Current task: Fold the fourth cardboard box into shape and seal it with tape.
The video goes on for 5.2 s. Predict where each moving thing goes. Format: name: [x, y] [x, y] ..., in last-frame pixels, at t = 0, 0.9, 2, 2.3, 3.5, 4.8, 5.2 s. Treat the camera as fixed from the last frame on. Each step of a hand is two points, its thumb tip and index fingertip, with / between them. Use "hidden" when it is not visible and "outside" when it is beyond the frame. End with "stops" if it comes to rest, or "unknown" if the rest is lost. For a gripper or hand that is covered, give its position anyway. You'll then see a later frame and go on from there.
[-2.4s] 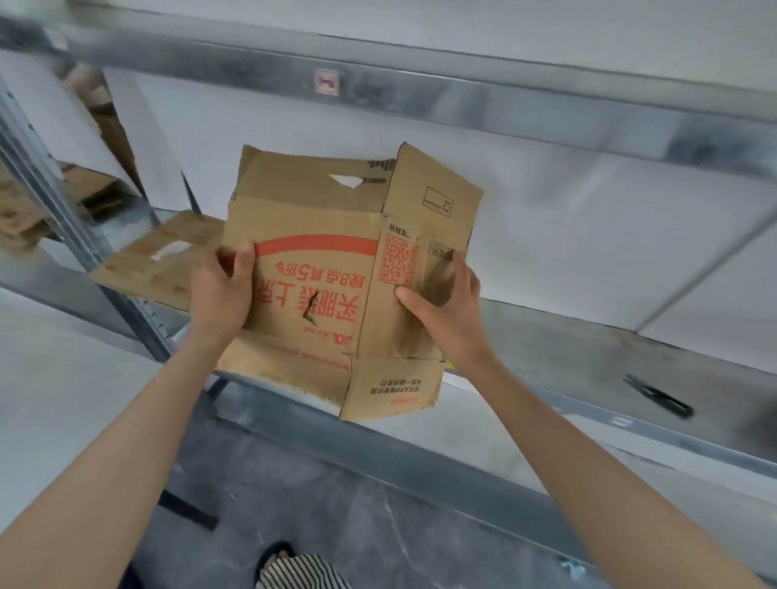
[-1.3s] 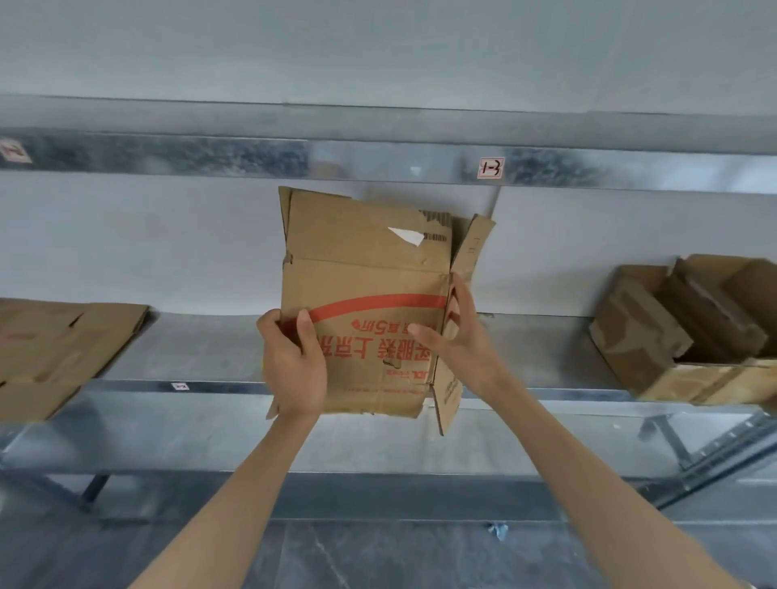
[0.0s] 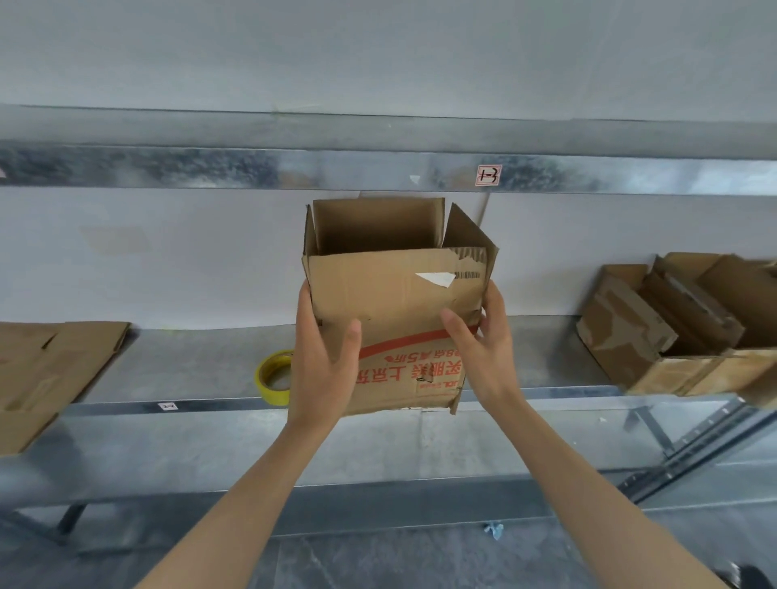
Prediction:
brown cardboard box with red print: [395, 310] [398, 321] [373, 332] [386, 334] [391, 348] stops
yellow tape roll: [277, 378] [277, 378] [277, 378] [277, 378] [277, 378] [279, 368] [287, 302]
left hand: [361, 311]/[318, 271] [334, 280]/[335, 278] [323, 320]/[329, 321] [341, 313]/[341, 305] [368, 288]/[359, 260] [273, 399]/[278, 390] [275, 341]/[278, 326]
right hand: [442, 307]/[473, 275] [456, 295]/[462, 290] [431, 328]/[424, 336] [445, 320]/[461, 305] [445, 322]/[458, 298] [372, 313]/[375, 299] [374, 312]/[375, 290]

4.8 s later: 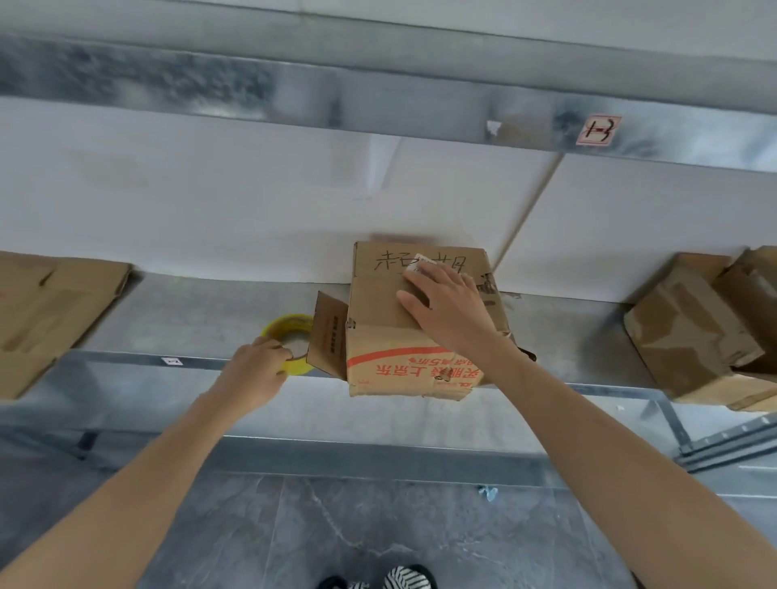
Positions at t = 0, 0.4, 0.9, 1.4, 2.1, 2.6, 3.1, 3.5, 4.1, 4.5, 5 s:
yellow tape roll: [291, 342] [304, 279] [440, 269] [451, 251] [428, 250] [449, 246] [471, 248] [484, 247] [483, 239] [476, 234] [396, 244]
left hand: [283, 368]/[288, 357] [289, 312]/[293, 294] [402, 293]/[404, 275] [424, 258]/[395, 264] [380, 226]/[371, 246] [436, 226]/[395, 250] [434, 228]/[410, 253] [447, 228]/[416, 253] [448, 220]/[430, 244] [441, 202]/[410, 230] [397, 216]/[353, 236]
right hand: [402, 289]/[405, 270] [404, 288]/[406, 260] [434, 266]/[429, 263] [470, 262]/[466, 265] [488, 269]/[489, 262] [502, 259]/[503, 270] [513, 286]/[511, 287] [513, 301]/[513, 300] [497, 249]/[510, 226] [429, 296]/[443, 244] [430, 294]/[443, 248]

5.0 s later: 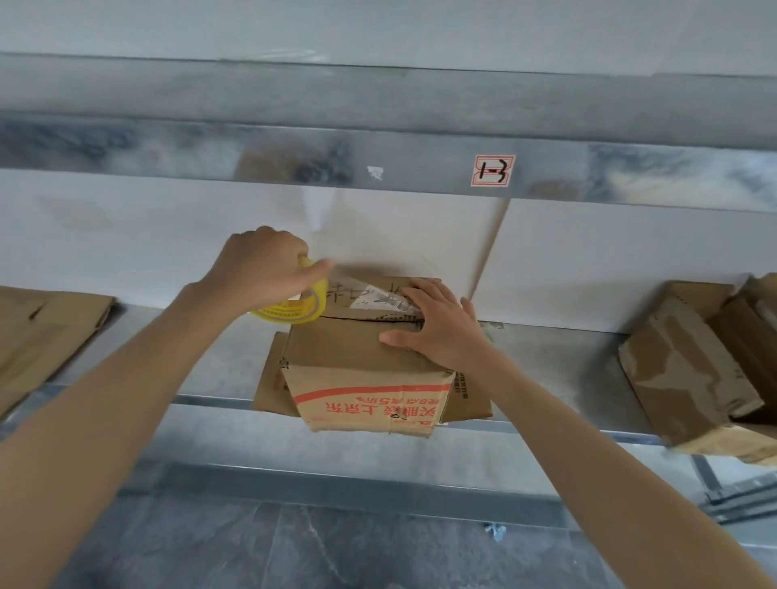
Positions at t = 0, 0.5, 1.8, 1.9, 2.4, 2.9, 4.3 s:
brown cardboard box with red print: [373, 356] [373, 356] [373, 356] [373, 354] [348, 380] [347, 419] [378, 373]
yellow tape roll: [290, 295] [254, 293] [259, 340] [258, 341] [235, 402] [233, 482] [377, 490]
left hand: [335, 254]/[288, 276] [288, 262]/[238, 281] [264, 324]/[260, 338] [266, 325]/[261, 343] [248, 375]/[258, 364] [244, 438]/[265, 422] [389, 433]/[395, 441]
right hand: [379, 332]/[401, 282] [380, 331]/[405, 278] [262, 365]/[323, 309] [263, 359]/[322, 312] [271, 415]/[297, 358] [297, 463]/[293, 393] [401, 413]/[414, 346]

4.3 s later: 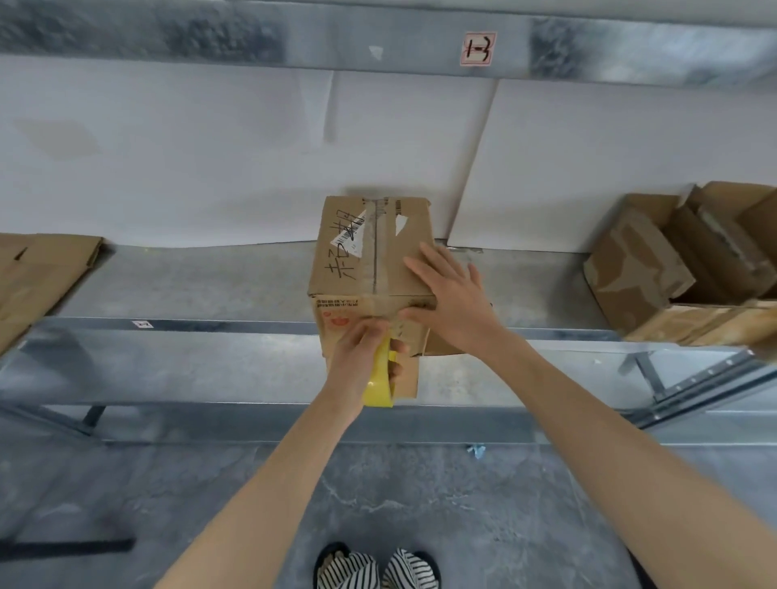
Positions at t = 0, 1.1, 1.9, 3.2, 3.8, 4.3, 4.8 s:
yellow tape roll: [380, 370] [397, 360] [396, 361] [394, 364] stops
black thread snips: hidden [482, 303] [500, 270] [419, 320] [467, 319] [505, 304] [505, 306]
left hand: [388, 324]/[394, 330] [390, 317]/[403, 322] [390, 324]/[403, 322] [394, 326]/[407, 325] [391, 334]/[401, 334] [396, 332]/[409, 334] [394, 334]/[407, 336]
right hand: [398, 308]/[406, 251] [483, 301]/[481, 298] [500, 271]/[496, 277] [415, 316]/[409, 331] [460, 321]/[452, 323] [503, 308]/[503, 304] [424, 245]/[421, 235]

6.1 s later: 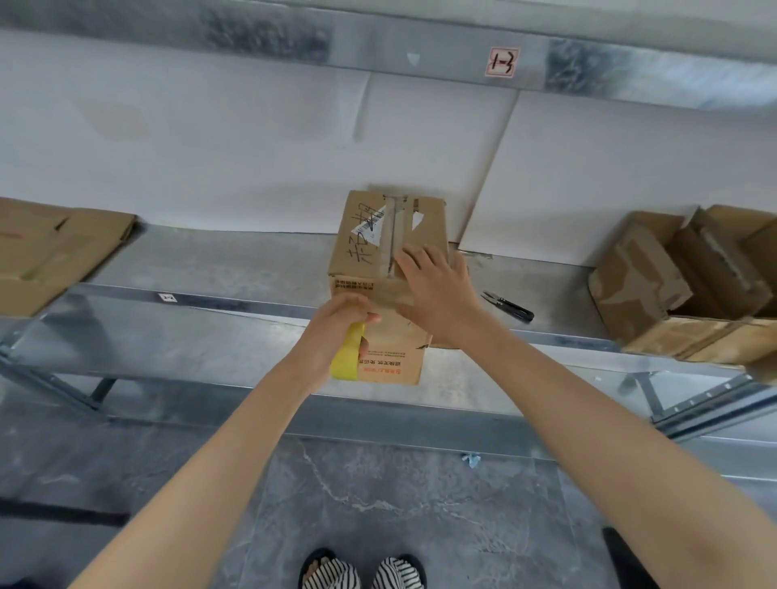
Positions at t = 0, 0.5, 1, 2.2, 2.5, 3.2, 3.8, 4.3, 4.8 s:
yellow tape roll: [348, 350] [346, 361] [344, 368] [360, 324] [353, 329] [345, 348] [320, 348] [276, 311] [267, 299]
left hand: [379, 318]/[370, 311] [377, 332]/[387, 325] [372, 342]/[382, 333] [384, 298]/[389, 288] [381, 305]/[388, 295] [374, 323]/[393, 312] [351, 330]/[341, 314] [313, 305]/[291, 329] [284, 288]/[246, 315]
right hand: [396, 302]/[399, 250] [370, 307]/[366, 291] [370, 317]/[372, 324] [393, 297]/[394, 275] [387, 297]/[383, 275] [373, 301]/[367, 303] [356, 308]/[358, 316] [394, 275]/[392, 279] [434, 265]/[430, 267]

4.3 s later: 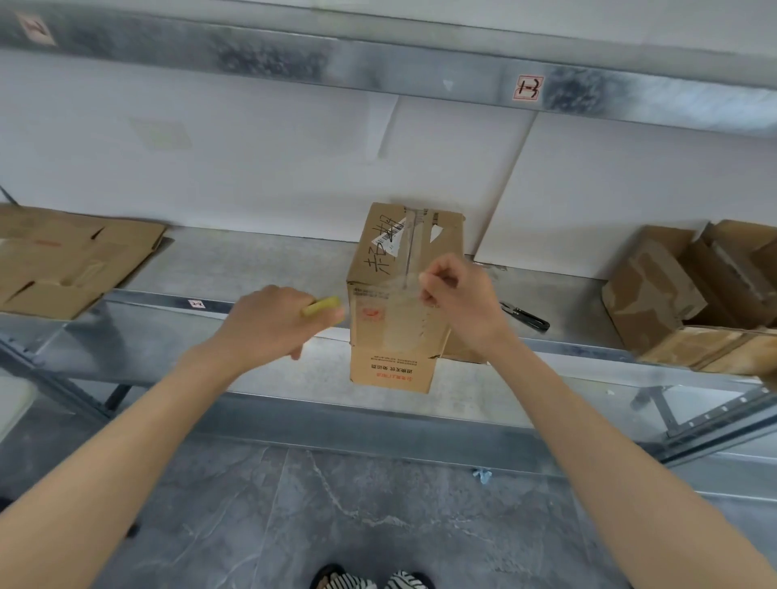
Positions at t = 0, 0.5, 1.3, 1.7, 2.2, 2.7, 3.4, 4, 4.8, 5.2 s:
brown cardboard box with red print: [404, 289] [404, 289] [404, 289] [404, 289] [404, 289] [404, 289] [457, 285] [460, 289] [448, 286] [448, 286]
yellow tape roll: [313, 313] [306, 302] [296, 275] [304, 284] [333, 281] [342, 287] [406, 302] [405, 329] [399, 331] [390, 339]
black thread snips: [524, 317] [524, 317] [524, 317] [524, 317] [524, 317] [518, 310] [518, 238] [458, 273] [479, 320] [442, 349]
left hand: [348, 308]/[326, 331] [322, 291]/[285, 317] [322, 255]/[285, 274] [319, 266]/[291, 280] [349, 271]/[322, 290] [355, 278]/[330, 294] [422, 285]/[393, 310] [420, 324]/[411, 329] [431, 309]/[435, 323] [416, 317]/[425, 329]
right hand: [423, 281]/[423, 284] [460, 272]/[457, 274] [499, 301]/[497, 302] [493, 299]/[490, 300] [464, 290]/[463, 305] [519, 312]/[527, 302] [510, 235]/[500, 238] [440, 291]/[451, 266] [468, 305]/[464, 326] [436, 341]/[431, 358]

